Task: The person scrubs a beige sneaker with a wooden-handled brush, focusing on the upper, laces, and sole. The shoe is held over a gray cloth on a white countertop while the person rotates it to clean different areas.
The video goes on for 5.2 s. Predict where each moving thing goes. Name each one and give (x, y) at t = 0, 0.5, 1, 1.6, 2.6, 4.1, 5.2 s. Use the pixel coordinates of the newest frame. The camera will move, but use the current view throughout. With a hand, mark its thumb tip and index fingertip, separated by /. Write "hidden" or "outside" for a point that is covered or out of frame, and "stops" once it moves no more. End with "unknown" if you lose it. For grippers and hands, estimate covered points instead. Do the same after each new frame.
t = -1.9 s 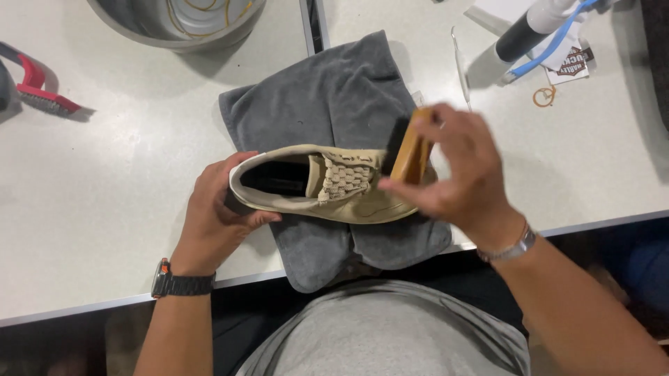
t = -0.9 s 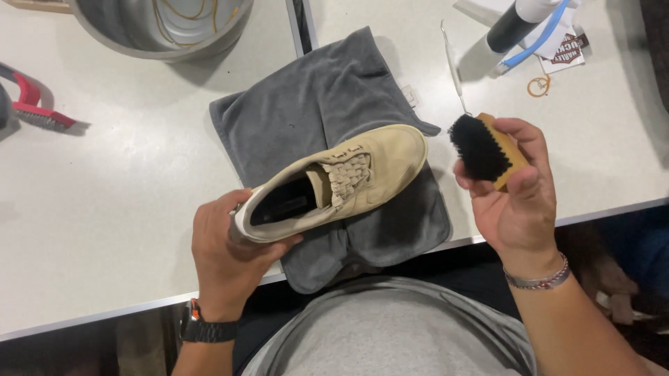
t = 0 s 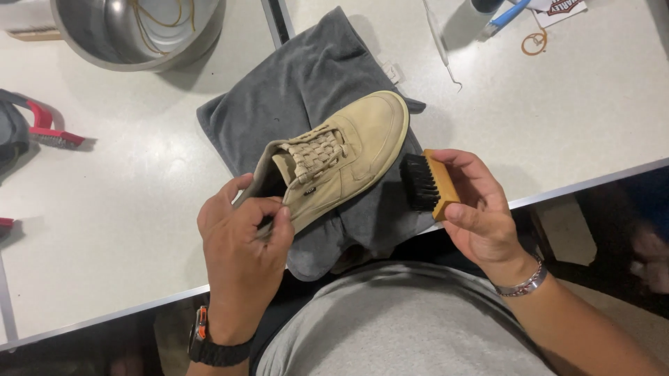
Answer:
beige sneaker: (326, 162) (329, 164) (339, 159) (341, 167) (343, 170) (351, 168) (357, 163)
wooden brush with black bristles: (431, 185) (404, 192) (325, 266) (378, 163) (377, 172) (346, 237) (348, 243)
left hand: (282, 211)/(282, 213) (287, 207)/(293, 225) (302, 206)/(306, 223) (316, 231)/(320, 199) (315, 232)/(326, 196) (313, 231)/(323, 199) (312, 230)/(324, 204)
right hand: (448, 210)/(436, 157) (404, 237)/(420, 165) (318, 319)/(319, 246) (357, 203)/(396, 143) (353, 217)/(395, 154) (334, 289)/(355, 227) (342, 306)/(356, 220)

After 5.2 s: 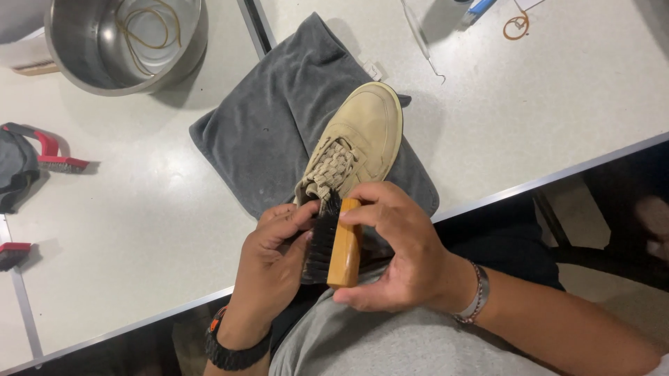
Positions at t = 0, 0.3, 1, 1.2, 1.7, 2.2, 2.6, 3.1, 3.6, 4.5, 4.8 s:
beige sneaker: (347, 162) (339, 173) (347, 164) (341, 174) (340, 171) (338, 171) (337, 177) (339, 178) (331, 175) (337, 175) (342, 170)
wooden brush with black bristles: (338, 242) (385, 148) (339, 276) (388, 152) (402, 153) (394, 143) (384, 208) (392, 200) (360, 186) (377, 168) (334, 286)
left hand: (308, 232)/(318, 205) (313, 235)/(319, 204) (311, 236)/(318, 206) (312, 235)/(318, 203) (310, 232)/(317, 202) (308, 232)/(316, 202) (310, 270)/(300, 241) (309, 246)/(316, 215) (304, 243)/(315, 212) (305, 236)/(318, 214) (300, 238)/(320, 217)
right hand: (335, 304)/(344, 218) (360, 179)/(398, 132) (335, 340)/(333, 254) (370, 187)/(400, 137) (383, 188)/(412, 135) (378, 182)/(406, 124) (373, 262)/(399, 185) (381, 253)/(406, 176) (334, 248)/(362, 190) (360, 205)/(390, 150) (332, 336)/(328, 274)

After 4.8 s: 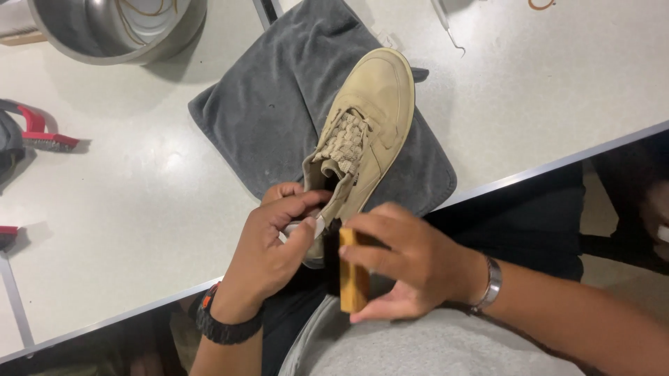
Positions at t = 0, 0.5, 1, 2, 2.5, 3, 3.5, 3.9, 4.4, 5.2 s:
beige sneaker: (355, 146) (352, 148) (350, 148) (352, 152) (353, 151) (310, 166) (300, 169) (289, 179) (293, 175) (301, 168)
wooden brush with black bristles: (348, 269) (410, 143) (403, 131) (412, 106) (446, 209) (510, 119) (530, 107) (501, 125) (414, 167) (377, 135)
left hand: (310, 219)/(331, 198) (330, 205)/(302, 236) (327, 205)/(302, 237) (330, 205)/(304, 237) (319, 211)/(314, 223) (224, 195)/(257, 175) (289, 171)/(273, 165) (252, 198)/(213, 152) (149, 131)/(225, 117) (167, 128)/(226, 126)
right hand: (347, 322)/(343, 256) (393, 186)/(427, 119) (378, 168)/(419, 112) (389, 141)/(424, 87) (467, 245)/(431, 175) (561, 129)/(513, 90) (625, 87)/(510, 92) (567, 110)/(482, 115) (429, 178)/(423, 145) (415, 108)/(377, 106)

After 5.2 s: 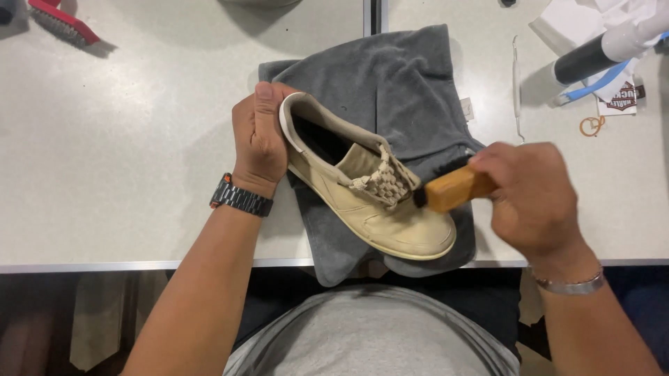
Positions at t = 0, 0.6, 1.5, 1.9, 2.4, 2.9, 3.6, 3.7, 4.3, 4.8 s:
beige sneaker: (364, 183) (366, 185) (355, 194) (355, 194) (353, 152) (348, 156) (337, 149) (332, 152) (333, 146) (334, 145)
wooden brush with black bristles: (456, 185) (476, 165) (554, 153) (559, 157) (554, 159) (510, 172) (363, 229) (420, 145) (427, 127) (428, 122)
left hand: (260, 85)/(307, 108) (270, 78)/(319, 108) (253, 80)/(255, 43) (389, 217)/(358, 183) (349, 124)/(336, 129) (362, 245)/(314, 136) (331, 244)/(292, 171) (329, 243)/(289, 168) (329, 240)/(290, 168) (324, 240)/(289, 169)
right hand: (502, 176)/(475, 161) (498, 152)/(492, 140) (537, 170)/(524, 149) (563, 178)/(531, 162) (557, 177)/(531, 159) (498, 203)/(501, 170) (374, 234)/(376, 218) (421, 171)/(433, 143) (420, 160)/(439, 122) (414, 162)/(452, 115)

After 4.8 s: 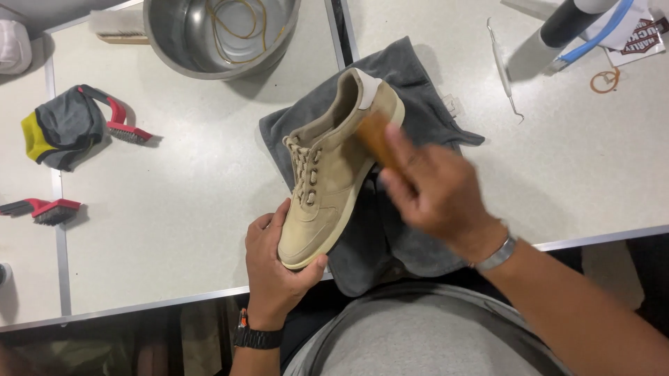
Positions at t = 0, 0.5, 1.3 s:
wooden brush with black bristles: (380, 141) (376, 142) (343, 192)
right hand: (383, 176)/(393, 132) (381, 176)/(386, 134) (359, 220)/(351, 188)

